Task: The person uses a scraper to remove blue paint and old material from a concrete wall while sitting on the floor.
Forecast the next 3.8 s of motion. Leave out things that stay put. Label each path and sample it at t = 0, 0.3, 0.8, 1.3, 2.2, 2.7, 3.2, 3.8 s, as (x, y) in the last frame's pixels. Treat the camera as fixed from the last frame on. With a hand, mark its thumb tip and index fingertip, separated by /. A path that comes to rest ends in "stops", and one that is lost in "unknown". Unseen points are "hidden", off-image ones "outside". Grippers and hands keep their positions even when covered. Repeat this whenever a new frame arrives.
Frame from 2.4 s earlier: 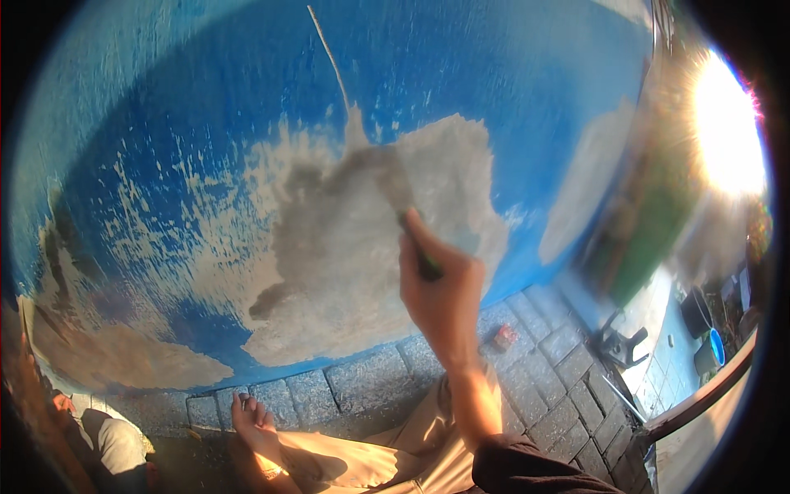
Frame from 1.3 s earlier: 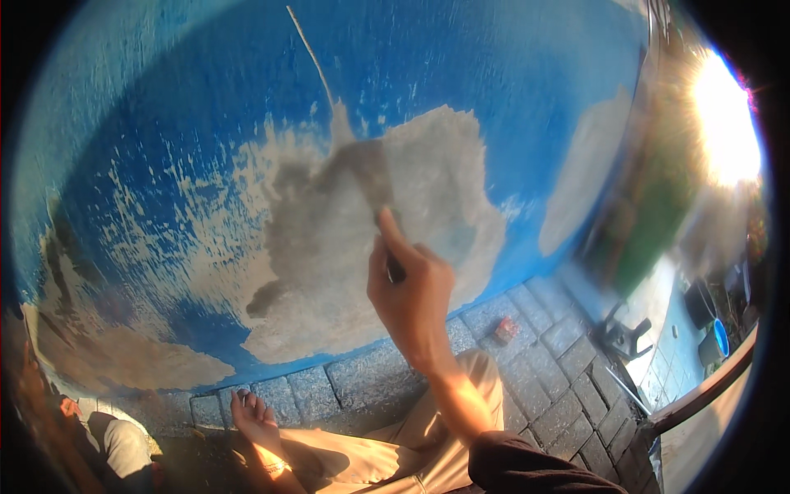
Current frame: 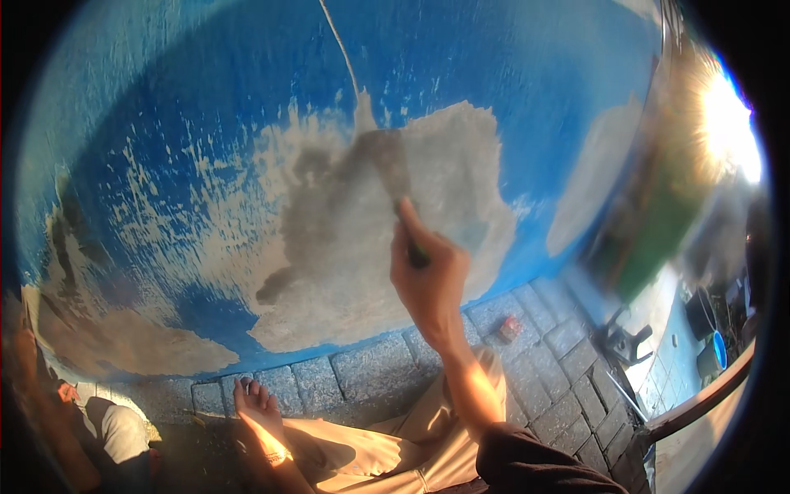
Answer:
metal scraper with green and black handle: (401, 198) (398, 200) (408, 195) (407, 198) (422, 190) (407, 187) (402, 193) (407, 365)
right hand: (401, 234)/(404, 202) (399, 233)/(402, 204) (413, 231)/(413, 202) (409, 233)/(412, 201) (428, 227)/(427, 197) (408, 227)/(410, 192) (411, 229)/(413, 198) (399, 366)/(408, 362)

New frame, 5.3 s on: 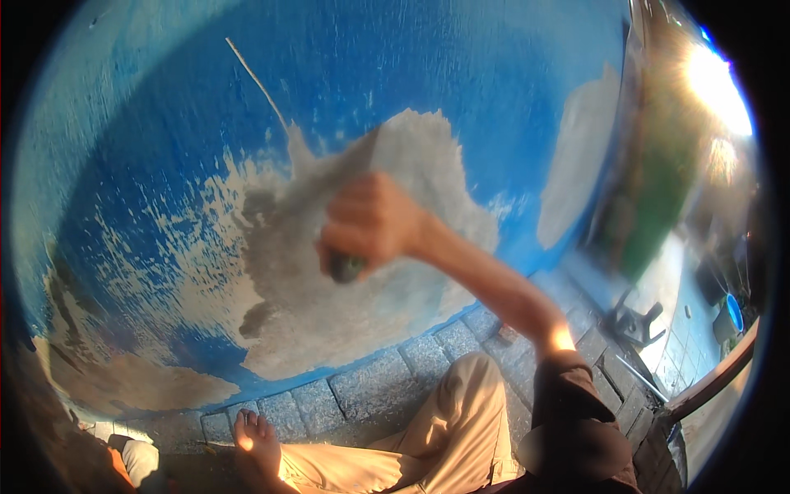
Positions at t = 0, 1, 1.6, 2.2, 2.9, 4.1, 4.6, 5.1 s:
metal scraper with green and black handle: (348, 241) (370, 215) (385, 245) (373, 277) (406, 186) (432, 164) (412, 175) (436, 252)
right hand: (331, 261)/(340, 241) (335, 242)/(348, 228) (354, 234)/(387, 234) (347, 250)/(365, 240) (378, 184)/(403, 185) (393, 182)/(417, 182) (382, 165)/(409, 172) (416, 250)/(434, 254)

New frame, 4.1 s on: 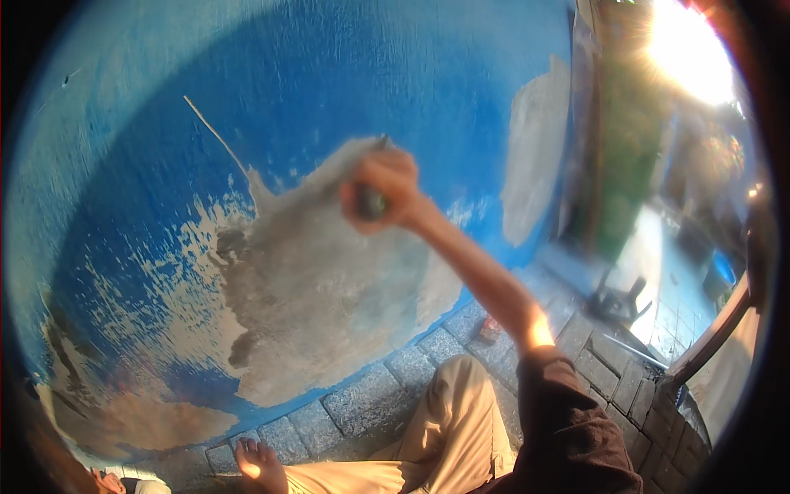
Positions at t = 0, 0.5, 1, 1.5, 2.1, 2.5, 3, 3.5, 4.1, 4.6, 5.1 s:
metal scraper with green and black handle: (373, 190) (357, 202) (392, 268) (375, 400) (367, 400) (365, 400) (365, 403) (358, 403) (347, 369) (306, 256) (296, 253)
left hand: (235, 443)/(246, 452) (237, 444)/(243, 446) (232, 444)/(241, 446) (247, 430)/(239, 428) (389, 225)/(391, 173) (311, 128)/(277, 86) (386, 295)/(405, 262) (296, 283)/(298, 242) (204, 272)/(179, 237) (197, 270)/(168, 240) unknown
right hand: (340, 211)/(361, 208) (330, 198)/(354, 200) (373, 269)/(391, 270) (366, 398)/(369, 396) (360, 394)/(360, 396) (358, 391)/(358, 395) (356, 396)/(358, 401) (358, 399)/(356, 402) (362, 392)/(353, 363) (324, 292)/(319, 250) (308, 283)/(304, 241)

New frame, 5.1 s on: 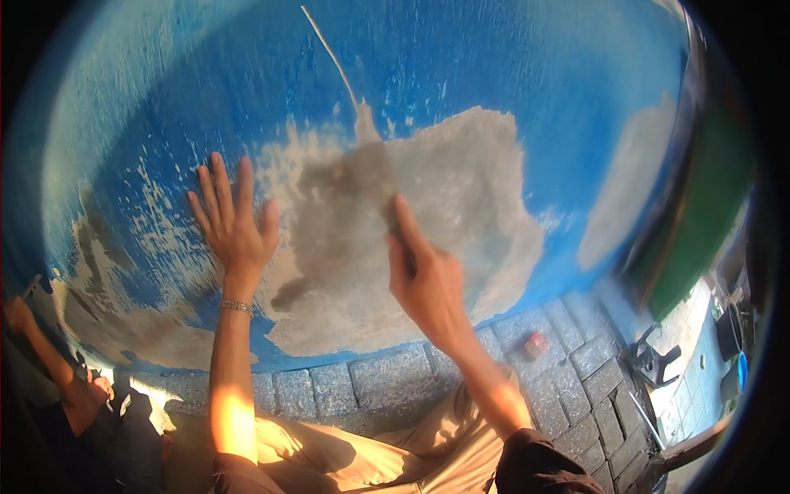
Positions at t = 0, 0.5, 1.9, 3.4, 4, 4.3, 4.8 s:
metal scraper with green and black handle: (390, 207) (377, 147) (358, 169) (375, 185) (380, 203) (374, 173) (381, 207)
right hand: (394, 243)/(404, 197) (382, 187)/(394, 140) (368, 205)/(377, 160) (380, 221)/(389, 176) (383, 234)/(392, 192) (377, 214)/(386, 166) (384, 236)/(392, 195)

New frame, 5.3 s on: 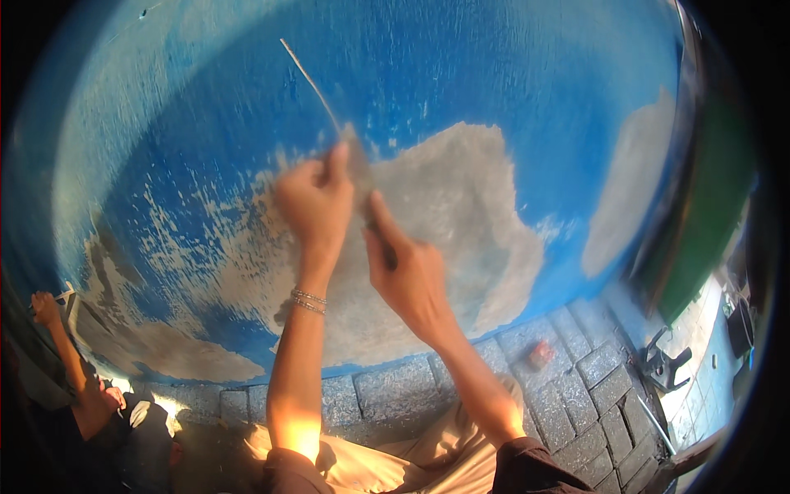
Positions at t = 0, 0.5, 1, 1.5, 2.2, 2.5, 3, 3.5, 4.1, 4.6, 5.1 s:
metal scraper with green and black handle: (367, 201) (368, 217) (365, 212) (367, 204) (378, 239) (383, 229) (382, 246) (377, 249) (365, 208) (378, 219) (382, 246)
left hand: (339, 145)/(334, 185) (343, 155)/(336, 192) (341, 151)/(327, 196) (341, 150)/(331, 191) (354, 182)/(346, 219) (357, 176)/(349, 215) (360, 193)/(351, 231) (353, 188)/(342, 227) (345, 151)/(333, 197) (359, 166)/(345, 207) (357, 195)/(341, 235)
right hand: (370, 235)/(377, 192) (374, 243)/(379, 201) (370, 241)/(376, 200) (369, 242)/(377, 198) (380, 264)/(388, 225) (384, 260)/(391, 220) (387, 271)/(394, 233) (379, 268)/(387, 228) (371, 245)/(379, 204) (382, 251)/(390, 212) (382, 278)/(392, 240)

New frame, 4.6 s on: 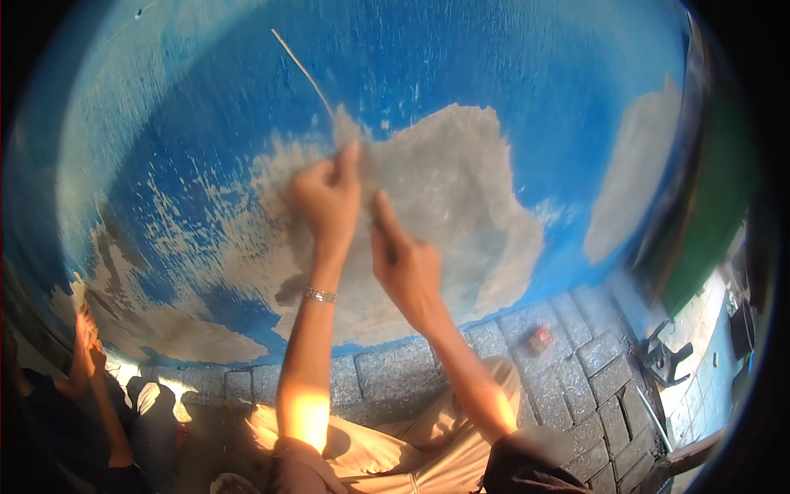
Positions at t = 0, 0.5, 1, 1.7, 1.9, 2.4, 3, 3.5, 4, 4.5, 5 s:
metal scraper with green and black handle: (374, 203) (379, 228) (409, 342) (397, 357) (399, 357) (392, 364) (342, 362) (302, 363) (296, 365) stops
left hand: (355, 151)/(342, 191) (354, 178)/(339, 219) (323, 349)/(319, 363) (299, 351)/(295, 351) (301, 353)/(296, 353) (302, 355)/(296, 354) (322, 357)/(340, 364) (322, 359)/(331, 361) (313, 358)/(322, 361) stops
right hand: (378, 234)/(385, 196) (379, 260)/(387, 222) (407, 360)/(413, 355) (399, 373)/(408, 361) (402, 372)/(410, 360) (400, 375)/(405, 363) (352, 378)/(360, 367) (388, 445)/(385, 428) (578, 321)/(583, 317) (549, 315)/(552, 310) (536, 312)/(548, 297)

